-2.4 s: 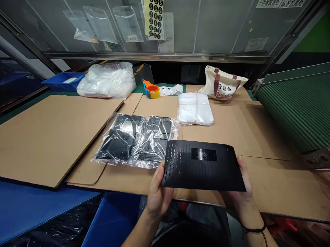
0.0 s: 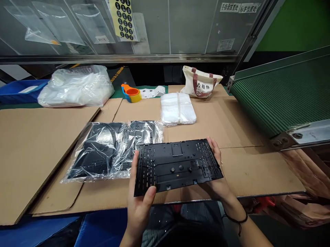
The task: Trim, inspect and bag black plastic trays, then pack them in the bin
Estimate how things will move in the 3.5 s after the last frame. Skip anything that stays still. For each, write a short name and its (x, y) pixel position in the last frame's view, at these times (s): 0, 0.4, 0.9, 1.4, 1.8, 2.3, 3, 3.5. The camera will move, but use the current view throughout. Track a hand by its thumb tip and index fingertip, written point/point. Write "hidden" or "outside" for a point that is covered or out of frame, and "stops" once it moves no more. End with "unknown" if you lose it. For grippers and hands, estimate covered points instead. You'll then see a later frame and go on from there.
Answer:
black perforated plastic tray: (178, 166) (180, 165) (178, 169) (218, 114) (222, 115) (201, 124) (200, 124) (197, 145)
left hand: (152, 180)/(136, 154) (156, 180)/(137, 154) (147, 177)/(142, 149) (174, 122)/(177, 120) (172, 116)/(173, 118) (174, 116)/(175, 117) (170, 98)/(171, 98) (171, 108)/(168, 114)
right hand: (198, 165)/(212, 139) (197, 167)/(212, 139) (205, 169)/(199, 162) (220, 128)/(220, 127) (222, 130)/(221, 130) (208, 138)/(206, 136) (206, 137)/(206, 141) (218, 146)/(210, 145)

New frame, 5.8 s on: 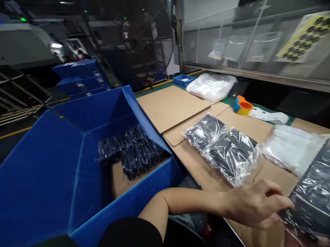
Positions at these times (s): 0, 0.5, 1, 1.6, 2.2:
black perforated plastic tray: (313, 196) (301, 188) (289, 182) (234, 150) (236, 152)
clear plastic bag: (312, 192) (305, 189) (298, 186) (234, 151) (235, 154)
left hand: (281, 214)/(291, 206) (256, 201)/(244, 165) (258, 180)/(257, 166) (228, 137)/(232, 130) (234, 142)/(231, 133)

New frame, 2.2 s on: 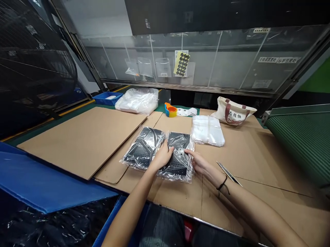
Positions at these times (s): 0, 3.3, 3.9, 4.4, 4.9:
stack of bagged black trays: (176, 158) outside outside outside hidden
left hand: (173, 146)/(169, 139) outside outside outside (126, 182)/(121, 167)
right hand: (182, 150)/(182, 151) outside outside (113, 225)/(107, 230) (160, 148)/(166, 145)

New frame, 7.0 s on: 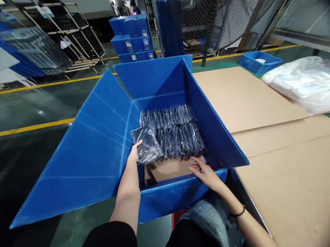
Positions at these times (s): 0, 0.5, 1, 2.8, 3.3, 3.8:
stack of bagged black trays: (147, 144) (149, 148) (147, 149) (157, 147) stops
left hand: (144, 139)/(146, 140) (148, 145)/(148, 145) (147, 140)/(144, 140) (160, 143)/(153, 139) (157, 144)/(148, 143) (161, 146)/(147, 141)
right hand: (190, 168)/(189, 158) (190, 165)/(188, 160) (189, 168)/(187, 163) (180, 175)/(178, 170) (177, 164)/(178, 163) (171, 170)/(171, 169)

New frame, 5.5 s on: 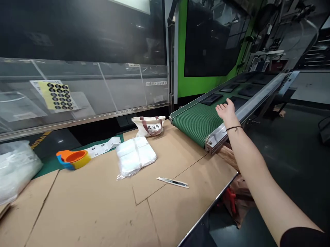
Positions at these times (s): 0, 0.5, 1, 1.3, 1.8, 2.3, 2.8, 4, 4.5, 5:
black perforated plastic tray: (236, 104) (236, 101) (202, 113) (150, 181) (137, 192) (142, 191) (143, 189) (137, 191) (138, 183) (139, 183)
right hand: (225, 99)/(216, 99) (233, 106)/(226, 102) (194, 137)/(194, 137) (148, 218)/(148, 222) (160, 163)/(153, 170) (159, 168)/(156, 170) (161, 167)/(156, 171) (152, 178)/(151, 179) (155, 181)/(158, 160) (155, 182)/(161, 161)

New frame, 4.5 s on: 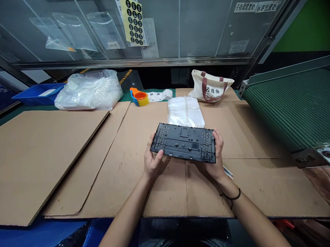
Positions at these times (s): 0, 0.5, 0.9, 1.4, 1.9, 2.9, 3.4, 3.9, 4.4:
black perforated plastic tray: (184, 143) (185, 143) (185, 143) (216, 115) (217, 126) (203, 132) (209, 128) (202, 132) (203, 135)
left hand: (161, 149)/(154, 133) (162, 153)/(150, 136) (168, 159)/(149, 138) (162, 143)/(158, 132) (180, 120)/(182, 125) (179, 113)/(176, 113) (177, 118)/(176, 118) (182, 121)/(180, 120) (180, 114)/(177, 114)
right hand: (199, 150)/(214, 132) (200, 151)/(218, 134) (202, 148)/(212, 132) (220, 136)/(217, 132) (222, 138)/(217, 140) (212, 147)/(210, 151) (217, 144)/(212, 143) (210, 148)/(208, 151) (211, 151)/(209, 151)

